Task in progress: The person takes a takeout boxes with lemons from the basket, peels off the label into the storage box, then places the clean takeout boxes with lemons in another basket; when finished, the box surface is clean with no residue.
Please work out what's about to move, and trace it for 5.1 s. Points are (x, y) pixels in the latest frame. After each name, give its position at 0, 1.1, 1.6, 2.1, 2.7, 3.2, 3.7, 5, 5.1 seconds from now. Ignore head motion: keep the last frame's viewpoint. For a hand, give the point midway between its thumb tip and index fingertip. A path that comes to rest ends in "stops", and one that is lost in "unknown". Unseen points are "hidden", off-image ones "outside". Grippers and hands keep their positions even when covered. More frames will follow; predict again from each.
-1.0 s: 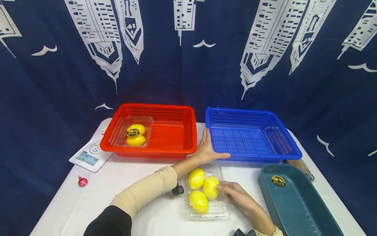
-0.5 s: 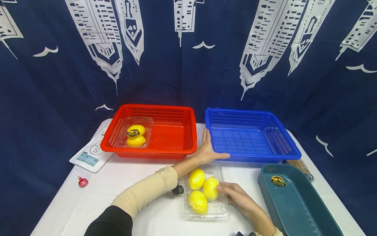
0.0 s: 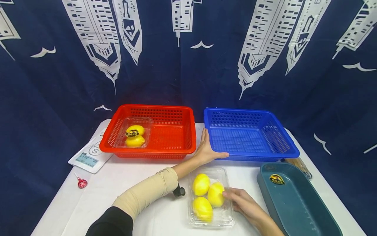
clear plastic box with three lemons: (210, 197) (235, 195) (248, 167) (256, 145) (262, 128) (262, 124) (260, 129) (261, 135) (261, 135)
right hand: (225, 192) (250, 184) (263, 158) (271, 140) (276, 122) (275, 118) (272, 126) (275, 131) (275, 132)

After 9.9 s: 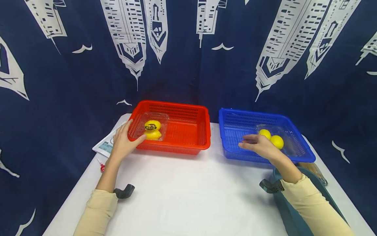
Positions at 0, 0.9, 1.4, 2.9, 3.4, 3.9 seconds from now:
right hand: (245, 141) (228, 137) (208, 129) (177, 118) (173, 118) (169, 125)

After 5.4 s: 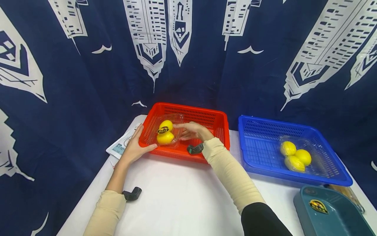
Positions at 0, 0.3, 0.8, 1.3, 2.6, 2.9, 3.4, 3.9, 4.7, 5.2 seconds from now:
labeled clear plastic box with two lemons: (167, 130) (167, 130) (170, 129) (175, 126) (202, 135) (209, 140) (218, 151) (224, 163) (235, 196) (237, 201)
right hand: (182, 127) (182, 127) (185, 123) (190, 120) (221, 132) (226, 137) (236, 148) (245, 160) (255, 195) (256, 200)

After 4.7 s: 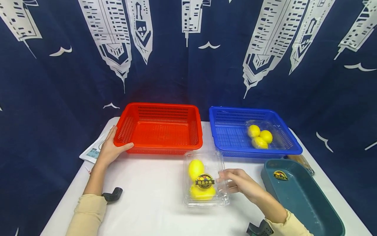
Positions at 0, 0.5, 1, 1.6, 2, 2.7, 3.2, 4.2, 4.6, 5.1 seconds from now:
labeled clear plastic box with two lemons: (206, 178) (208, 183) stops
right hand: (224, 174) (226, 179) stops

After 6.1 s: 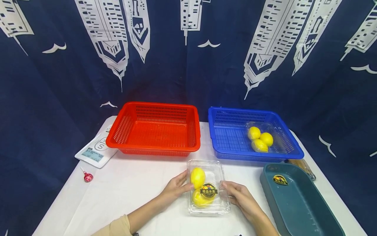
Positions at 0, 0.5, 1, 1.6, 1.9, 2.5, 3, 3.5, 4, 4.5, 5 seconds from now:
right hand: (227, 183) (229, 175) (214, 184) (211, 185) (211, 186) (212, 185) stops

